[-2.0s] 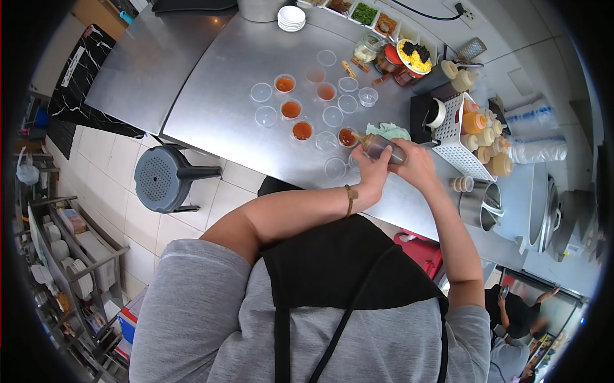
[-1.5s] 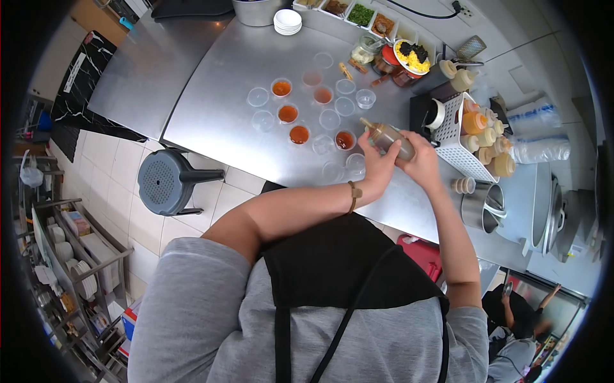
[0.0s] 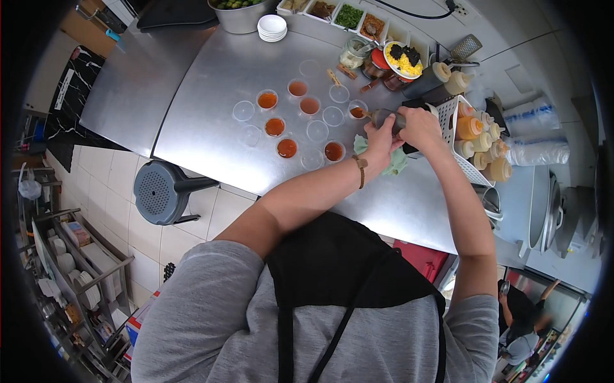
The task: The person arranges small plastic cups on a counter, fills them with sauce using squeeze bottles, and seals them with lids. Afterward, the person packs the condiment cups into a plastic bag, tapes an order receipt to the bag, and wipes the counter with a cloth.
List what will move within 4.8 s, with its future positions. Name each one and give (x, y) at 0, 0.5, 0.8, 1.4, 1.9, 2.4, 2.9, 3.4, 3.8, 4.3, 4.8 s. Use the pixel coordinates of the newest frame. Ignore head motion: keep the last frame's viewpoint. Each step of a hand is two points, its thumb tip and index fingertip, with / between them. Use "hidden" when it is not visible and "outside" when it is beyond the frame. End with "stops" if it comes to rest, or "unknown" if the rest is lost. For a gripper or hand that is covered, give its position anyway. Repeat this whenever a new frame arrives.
sauce squeeze bottle: (387, 120) (388, 120) (387, 123) (408, 149) (380, 194) (380, 189) (381, 189) (380, 189) (380, 192) (387, 198) (524, 200)
left hand: (392, 115)/(382, 120) (393, 117)/(380, 120) (392, 122)/(372, 117) (416, 154)/(386, 134) (388, 197)/(367, 183) (383, 189)/(372, 185) (385, 187)/(374, 185) (386, 189)/(373, 186) (383, 190)/(371, 184) (371, 207)/(365, 192) (333, 198)/(336, 196)
right hand: (408, 132)/(403, 117) (407, 136)/(403, 120) (394, 143)/(401, 121) (410, 166)/(421, 144) (387, 216)/(396, 191) (392, 210)/(396, 192) (395, 208)/(397, 190) (396, 208)/(397, 192) (388, 212)/(395, 195) (383, 212)/(397, 191) (511, 198)/(523, 199)

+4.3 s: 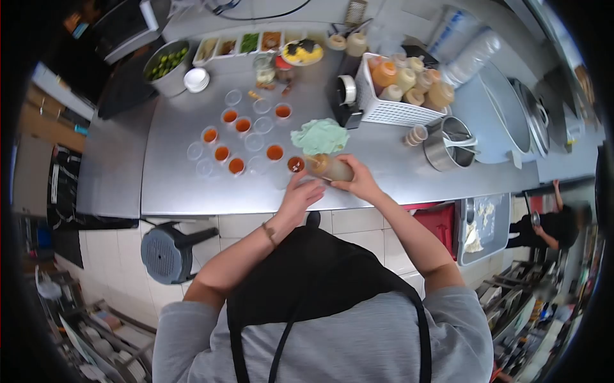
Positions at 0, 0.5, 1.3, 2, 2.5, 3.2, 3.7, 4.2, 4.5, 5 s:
sauce squeeze bottle: (330, 168) (476, 104) (467, 99) stops
green cloth: (320, 137) (320, 137) (320, 137) (321, 156) (362, 178) (381, 153) stops
small plastic cup: (274, 152) (274, 152) (274, 152) (274, 152) (274, 152) (274, 152) (274, 152) (274, 152) (279, 149) (286, 147)
small plastic cup: (296, 165) (296, 165) (296, 165) (296, 165) (296, 165) (296, 157) (295, 163) (276, 182) stops
clear plastic lid: (254, 142) (254, 142) (254, 142) (254, 142) (254, 142) (254, 142) (254, 142) (254, 142) (254, 142) (276, 147)
clear plastic lid: (279, 180) (279, 180) (279, 180) (279, 180) (279, 180) (272, 162) (296, 162) (276, 182) stops
left hand: (316, 180)/(311, 173) (271, 183)/(278, 182) (234, 174)/(237, 180) (219, 171)/(225, 173) (216, 168)/(221, 169) (272, 160)/(284, 159) (289, 162)/(290, 155) (272, 181)/(273, 177) (274, 183)/(270, 176) (264, 141)/(274, 142)
right hand: (333, 182)/(338, 158) (457, 107)/(473, 103) (456, 104)/(467, 101) (334, 165)/(319, 153) (366, 186)/(359, 185) (290, 165)/(299, 145) (293, 158)/(294, 153) (278, 161)/(281, 153) (280, 160)/(277, 139) (284, 161)/(280, 136)

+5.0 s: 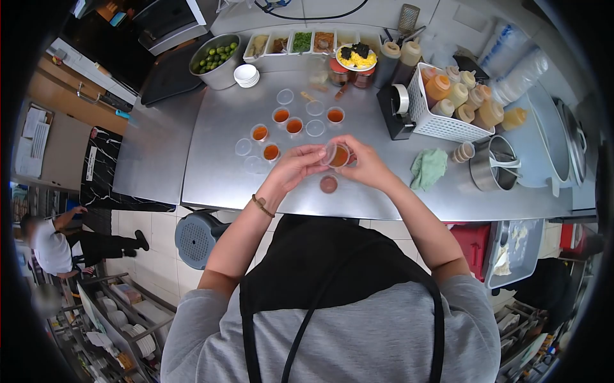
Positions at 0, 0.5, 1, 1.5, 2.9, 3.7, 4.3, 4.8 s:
small plastic cup: (280, 116) (280, 116) (280, 116) (280, 116) (280, 116) (280, 113) (284, 117) (307, 118)
small plastic cup: (339, 155) (347, 154) (346, 168) stops
small plastic cup: (335, 116) (335, 116) (335, 116) (340, 128) (351, 136) (359, 134) stops
clear plastic lid: (285, 97) (285, 97) (285, 97) (285, 97) (285, 97) (285, 97) (295, 115) (310, 120)
clear plastic lid: (328, 153) (347, 153) (346, 168) stops
clear plastic lid: (315, 107) (315, 107) (315, 107) (317, 114) (350, 135) (359, 133) stops
left hand: (318, 147)/(327, 149) (343, 155)/(337, 137) (344, 158)/(338, 143) (320, 117)/(327, 118) (352, 136)/(336, 120) (283, 121)/(280, 93) (284, 125)/(283, 89) (302, 117)/(301, 111)
right hand: (337, 169)/(335, 144) (344, 151)/(348, 138) (336, 128)/(343, 107) (337, 139)/(341, 114) (347, 131)/(348, 133) (316, 118)/(320, 108) (293, 105)/(288, 109) (305, 112)/(305, 113)

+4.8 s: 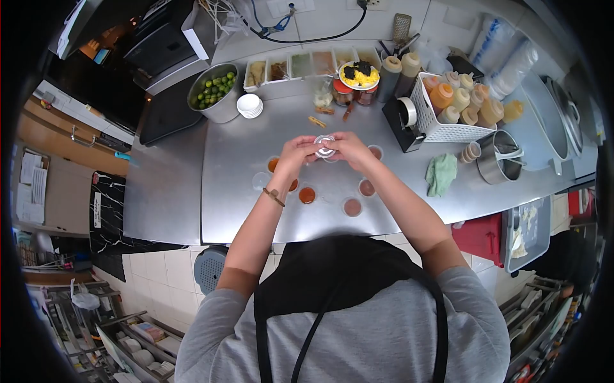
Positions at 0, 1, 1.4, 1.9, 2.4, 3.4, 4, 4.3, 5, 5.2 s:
small plastic cup: (307, 195) (307, 195) (307, 195) (307, 195) (307, 195) hidden (306, 188) (315, 173) (320, 167) (320, 167)
small plastic cup: (324, 146) (374, 154) stops
small plastic cup: hidden (311, 152) (330, 141) (335, 143) (338, 146) (368, 186) stops
clear plastic lid: (330, 191) (330, 191) (330, 191) (330, 191) (330, 191) (330, 191) (330, 191) (333, 167) (320, 167) (319, 167)
clear plastic lid: (324, 146) (374, 153) stops
clear plastic lid: (331, 153) (331, 153) (349, 140) (335, 142) (338, 145) (368, 185) stops
left hand: (320, 146)/(317, 139) (317, 163)/(313, 137) (335, 148)/(331, 114) (334, 145)/(322, 131) (337, 148)/(326, 133) (357, 178)/(351, 167) (308, 196)/(312, 170) (317, 184)/(319, 142) (320, 168)/(316, 164) (319, 168)/(316, 163)
right hand: (323, 141)/(321, 141) (375, 143)/(380, 136) (350, 137)/(340, 138) (343, 135)/(339, 137) (337, 140)/(338, 141) (377, 176)/(378, 171) (346, 166)/(339, 162) (332, 165)/(324, 168) (319, 161)/(320, 163) (318, 160)/(319, 161)

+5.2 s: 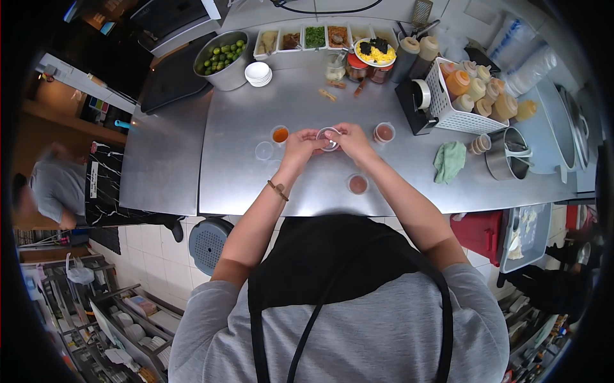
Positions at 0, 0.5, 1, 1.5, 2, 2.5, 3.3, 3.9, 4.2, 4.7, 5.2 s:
small plastic cup: (280, 135) (280, 135) (280, 135) (280, 135) (280, 135) (280, 135) (280, 136) (302, 126) (308, 126) (327, 132) (354, 170)
small plastic cup: (295, 154) (295, 154) (294, 149) (309, 143) (323, 143) (330, 146) stops
small plastic cup: (328, 140) (332, 155) (331, 156) (331, 156) (331, 156) (331, 156) hidden hidden hidden hidden hidden
clear plastic lid: (264, 150) (264, 150) (264, 150) (264, 150) (264, 150) (264, 150) (264, 150) (297, 125) (308, 125) (327, 131) (354, 169)
clear plastic lid: (277, 170) (277, 170) (278, 175) (309, 141) (323, 142) (330, 145) stops
clear plastic lid: (328, 139) (331, 154) (331, 155) (331, 156) (331, 156) hidden hidden hidden hidden hidden hidden
left hand: (328, 140)/(325, 134) (276, 140)/(270, 135) (275, 169)/(282, 169) (301, 142)/(304, 140) (320, 140)/(317, 137) (324, 145)/(323, 142) (287, 174)/(290, 168) (288, 126)/(292, 127) (301, 125)/(302, 124) (324, 130)/(321, 127) (348, 166)/(347, 158)
right hand: (327, 132)/(328, 133) (326, 152)/(328, 140) (295, 161)/(293, 140) (308, 144)/(308, 133) (321, 136)/(322, 135) (325, 140)/(329, 138) (283, 144)/(275, 125) (292, 136)/(296, 115) (305, 120)/(306, 121) (323, 125)/(326, 126) (365, 133)/(368, 137)

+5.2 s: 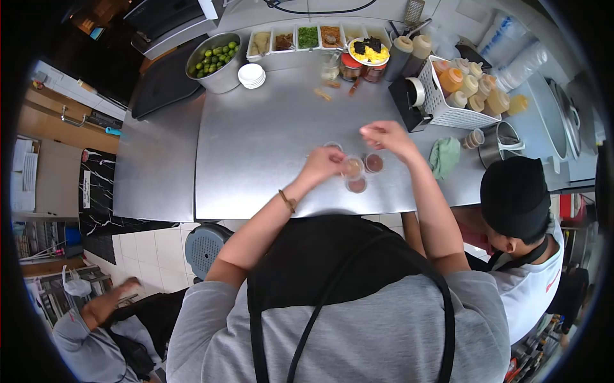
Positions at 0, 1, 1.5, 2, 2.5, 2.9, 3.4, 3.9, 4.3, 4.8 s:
green cloth: (444, 157) (364, 193) (295, 156) (297, 177) (297, 160) (288, 161) stops
clear plastic bag: hidden hidden hidden hidden hidden hidden hidden hidden (441, 28) (324, 102)
small plastic cup: (352, 169) (351, 144) (351, 133) stops
clear plastic lid: (352, 168) (351, 144) (351, 133) stops
left hand: (347, 166)/(346, 157) (348, 168)/(359, 157) (297, 127)/(297, 111) (285, 183)/(286, 170) (284, 158)/(275, 150) (254, 159)/(245, 150) (269, 154)/(266, 151) (283, 152)/(280, 149) (356, 151)/(364, 130) (279, 122)/(293, 109)
right hand: (363, 132)/(366, 136) (375, 213)/(366, 194) (306, 170)/(299, 157) (295, 176)/(293, 162) (433, 43)/(439, 44) (547, 55)/(549, 55) unknown

